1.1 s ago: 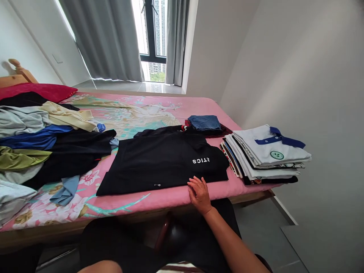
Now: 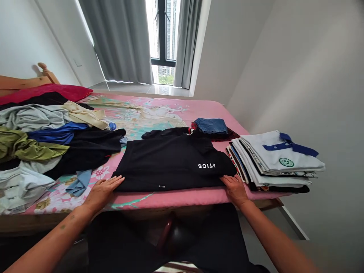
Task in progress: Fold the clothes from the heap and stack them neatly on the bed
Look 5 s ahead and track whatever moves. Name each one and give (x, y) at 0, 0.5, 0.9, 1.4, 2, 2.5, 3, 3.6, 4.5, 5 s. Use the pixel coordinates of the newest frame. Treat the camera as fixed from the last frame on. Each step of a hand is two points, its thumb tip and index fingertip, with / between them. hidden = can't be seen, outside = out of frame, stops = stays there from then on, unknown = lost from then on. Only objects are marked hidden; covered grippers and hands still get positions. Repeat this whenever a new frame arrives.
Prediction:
black sweatshirt with white lettering: (172, 162) (172, 162) (172, 162) (172, 162) (170, 152) (181, 158) (173, 164) (173, 162) (171, 166) (171, 166)
left hand: (111, 190)/(125, 180) (141, 188)/(153, 186) (141, 188)/(143, 175) (179, 165)/(180, 163) (208, 144)/(208, 145) (192, 138)/(190, 138) (166, 161)/(169, 159) (167, 171)/(170, 170) (152, 200)/(153, 197) (162, 201)/(157, 210)
right hand: (228, 184)/(220, 178) (198, 193)/(189, 190) (188, 192)/(182, 181) (187, 192)/(182, 180) (188, 191)/(184, 177) (188, 191)/(184, 179) (188, 194)/(182, 181) (188, 195)/(185, 176) (188, 196)/(183, 182) (187, 196)/(186, 190)

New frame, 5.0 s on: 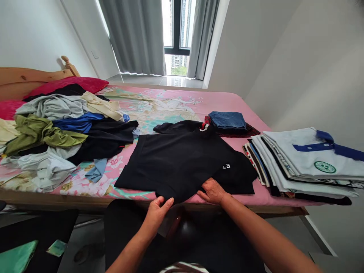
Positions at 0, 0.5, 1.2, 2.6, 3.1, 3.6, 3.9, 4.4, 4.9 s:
left hand: (173, 197)/(167, 205) (143, 136)/(143, 134) (133, 171)/(132, 163) (173, 168)/(178, 163) (193, 173)/(193, 163) (186, 177)/(186, 166) (144, 189)/(151, 178) (132, 184)/(142, 176) (141, 179)/(152, 174)
right hand: (198, 193)/(197, 186) (198, 192)/(195, 173) (201, 188)/(204, 183) (241, 184)/(232, 172) (246, 186)/(243, 181) (233, 178)/(232, 174) (231, 187)/(225, 178) (228, 185)/(221, 177) (207, 178)/(201, 169)

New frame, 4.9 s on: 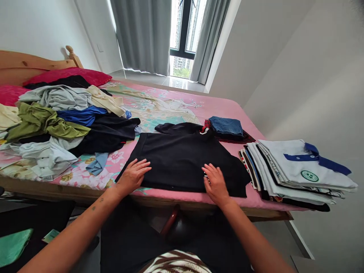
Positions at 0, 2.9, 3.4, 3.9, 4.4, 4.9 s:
left hand: (143, 174)/(153, 171) (148, 174)/(146, 164) (148, 174)/(146, 163) (147, 156)/(151, 153) (150, 147)/(149, 141) (152, 141)/(151, 135)

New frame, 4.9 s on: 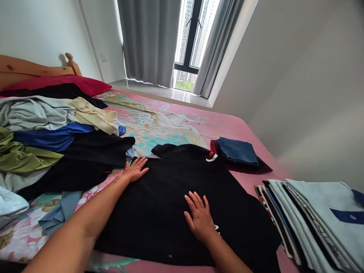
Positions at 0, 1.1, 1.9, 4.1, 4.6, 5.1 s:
black sweatshirt with white lettering: (182, 205) (182, 205) (186, 202) (185, 213) (186, 217) (187, 221)
left hand: (148, 167)/(148, 159) (152, 172)/(151, 161) (158, 151)/(155, 156) unknown
right hand: (187, 211)/(185, 196) (218, 182)/(220, 173) (217, 183)/(219, 174) (231, 188)/(228, 191) (230, 189)/(229, 191) (234, 190)/(232, 194)

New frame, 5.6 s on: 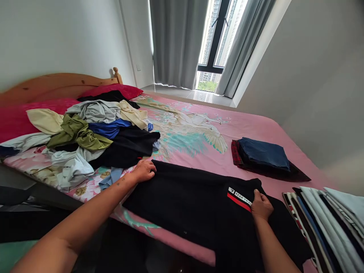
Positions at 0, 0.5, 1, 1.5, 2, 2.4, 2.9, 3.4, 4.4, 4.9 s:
black sweatshirt with white lettering: (202, 206) (202, 205) (201, 207) (202, 207) (202, 207) (202, 207) (202, 207) (211, 231) (212, 241) (221, 258)
left hand: (153, 171)/(157, 171) (156, 170)/(163, 168) (157, 171)/(163, 171) (181, 185)/(180, 170) (175, 177)/(172, 166) (171, 175)/(169, 164) outside outside outside outside
right hand: (256, 189)/(254, 195) (257, 189)/(255, 194) (261, 191)/(265, 189) (197, 187)/(199, 176) (198, 184)/(203, 175) (229, 193)/(228, 186) outside outside outside outside

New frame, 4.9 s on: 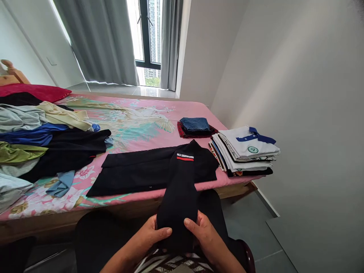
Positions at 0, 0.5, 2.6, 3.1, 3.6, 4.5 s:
black sweatshirt with white lettering: (156, 169) (156, 169) hidden hidden (162, 173) (162, 174)
left hand: (174, 229)/(181, 217) (164, 238)/(179, 214) unknown
right hand: (186, 219)/(179, 208) (180, 217)/(174, 215) (186, 149)/(191, 145) (186, 151)/(188, 148) (185, 145)/(186, 149) (166, 155)/(165, 152)

